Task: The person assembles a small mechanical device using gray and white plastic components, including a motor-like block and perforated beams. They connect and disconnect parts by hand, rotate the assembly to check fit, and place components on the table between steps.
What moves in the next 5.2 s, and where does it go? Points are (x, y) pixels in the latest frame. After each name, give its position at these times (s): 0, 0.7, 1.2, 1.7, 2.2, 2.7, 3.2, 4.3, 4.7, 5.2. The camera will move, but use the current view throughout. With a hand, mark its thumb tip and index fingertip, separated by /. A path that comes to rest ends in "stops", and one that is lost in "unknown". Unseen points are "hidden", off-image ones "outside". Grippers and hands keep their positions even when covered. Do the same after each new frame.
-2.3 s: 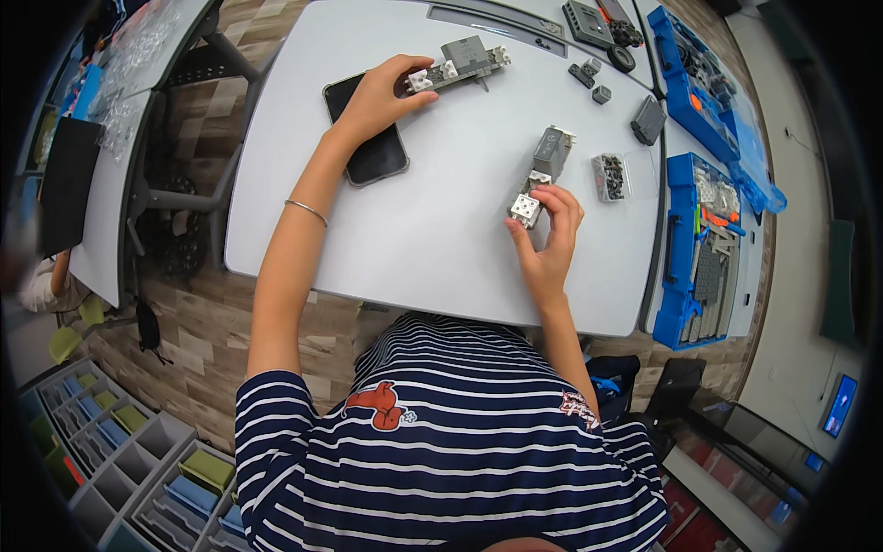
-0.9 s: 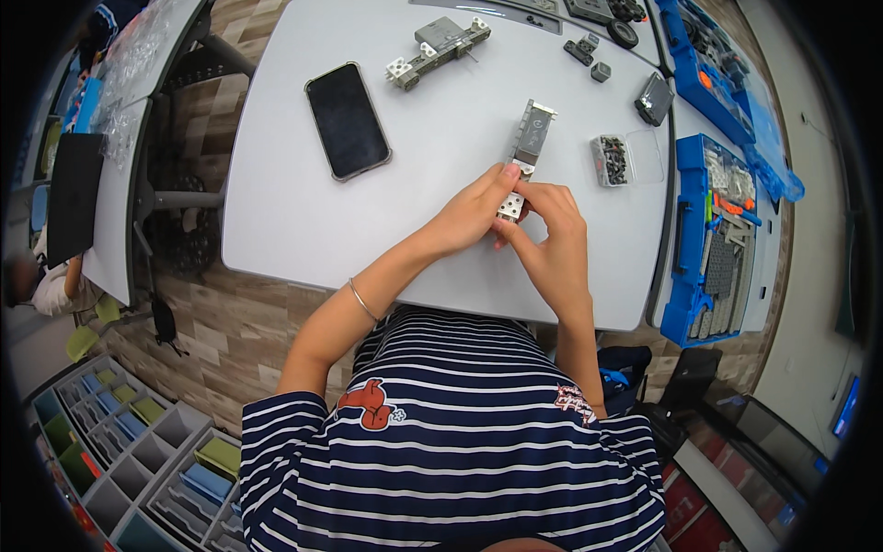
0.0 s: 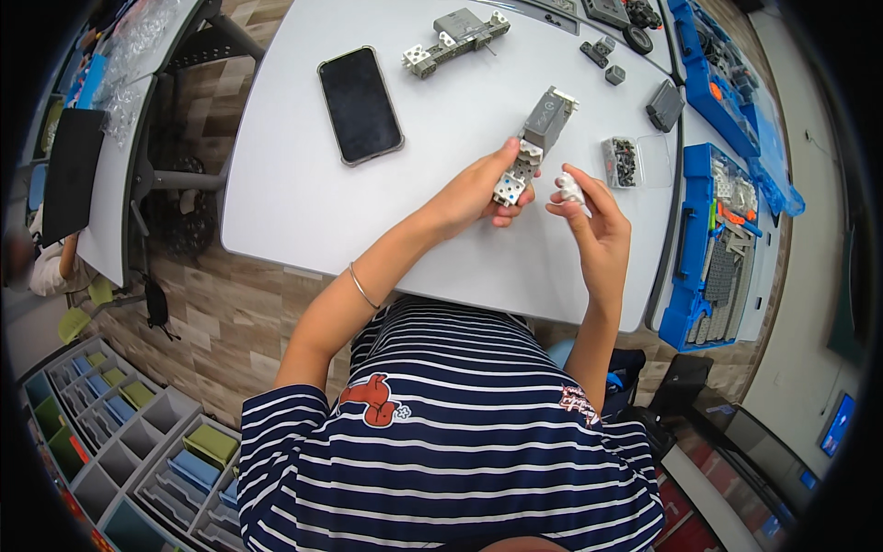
gray perforated beam assembly with motor: (534, 148) (550, 181) (550, 191) (549, 186) (550, 182) (544, 164) (528, 151) (514, 131) stops
small white perforated connector: (570, 190) (515, 205) (518, 211) (515, 211) (514, 210) (550, 203) (570, 190) stops
left hand: (513, 136)/(541, 181) (522, 145)/(523, 213) (524, 148)/(527, 220) (522, 148)/(528, 219) (527, 154)/(526, 221) (522, 152)/(543, 201) (512, 149)/(532, 177) unknown
right hand: (560, 201)/(562, 168) (509, 227)/(511, 206) (518, 234)/(516, 217) (514, 233)/(514, 217) (513, 228)/(515, 212) (555, 222)/(559, 203) (500, 218)/(518, 188) (489, 197)/(510, 177) (492, 195)/(510, 175) (505, 194)/(518, 169)

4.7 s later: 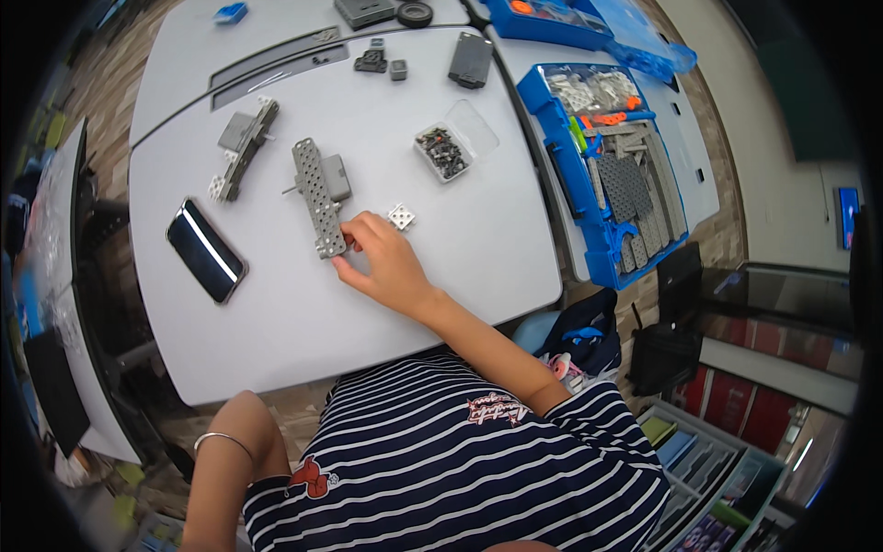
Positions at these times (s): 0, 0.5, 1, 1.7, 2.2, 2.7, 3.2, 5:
gray perforated beam assembly with motor: (319, 197) (317, 197) (304, 230) (314, 230) (317, 228) (321, 225) (316, 218) (357, 212)
right hand: (339, 262)/(343, 236) (348, 255)/(346, 226) (322, 302)/(308, 258) (333, 294)/(317, 256) (338, 291)/(320, 257) (336, 285)/(326, 247) (339, 296)/(327, 248) (351, 287)/(362, 248)

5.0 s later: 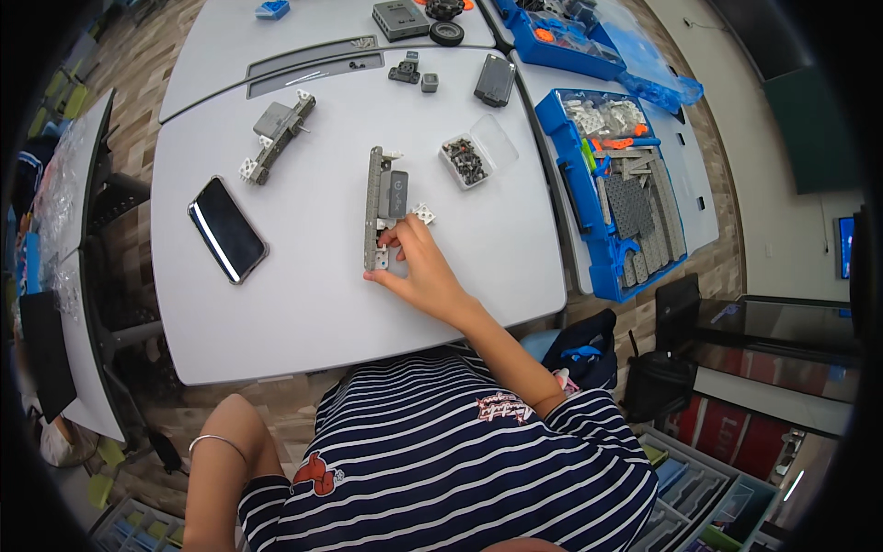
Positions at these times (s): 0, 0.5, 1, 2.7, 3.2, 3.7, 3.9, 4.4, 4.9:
gray perforated beam assembly with motor: (382, 207) (383, 204) (384, 204) (368, 219) (366, 219) (369, 218) (371, 220) (362, 222) (362, 221)
right hand: (369, 277)/(383, 242) (370, 273)/(385, 239) (370, 274)/(385, 240) (359, 294)/(372, 258) (358, 293)/(371, 259) (361, 291)/(374, 256) (365, 296)/(375, 259) (371, 292)/(372, 261) (373, 290)/(374, 257)

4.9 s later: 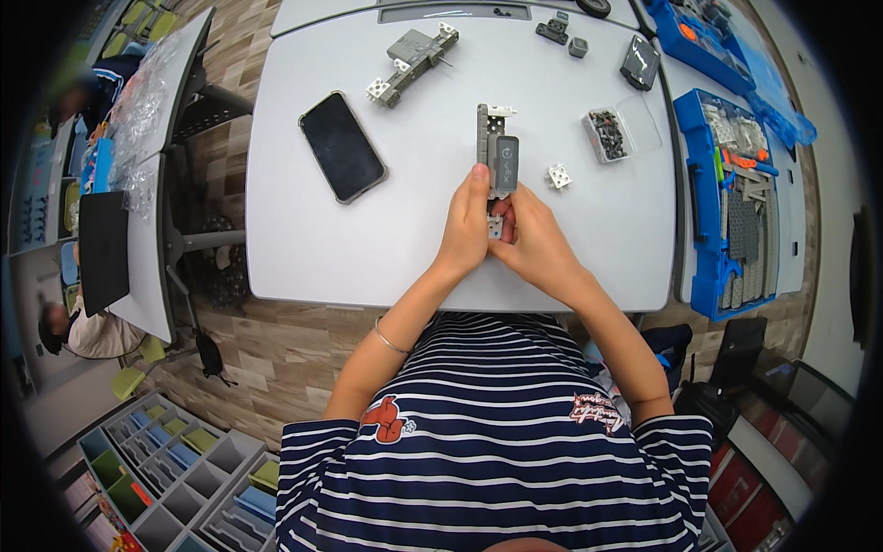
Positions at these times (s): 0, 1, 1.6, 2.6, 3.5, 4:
gray perforated beam assembly with motor: (494, 168) (485, 186) (511, 214) (499, 254) (494, 296) (481, 288)
left hand: (475, 164)/(511, 194) (462, 180)/(502, 176) (529, 235)/(516, 179) (519, 254)/(518, 200) (510, 301)/(526, 245) (504, 286)/(526, 241)
right hand: (488, 243)/(497, 209) (486, 243)/(484, 202) (532, 224)/(536, 186) (527, 241)/(519, 209) (519, 289)/(526, 283) (513, 277)/(515, 279)

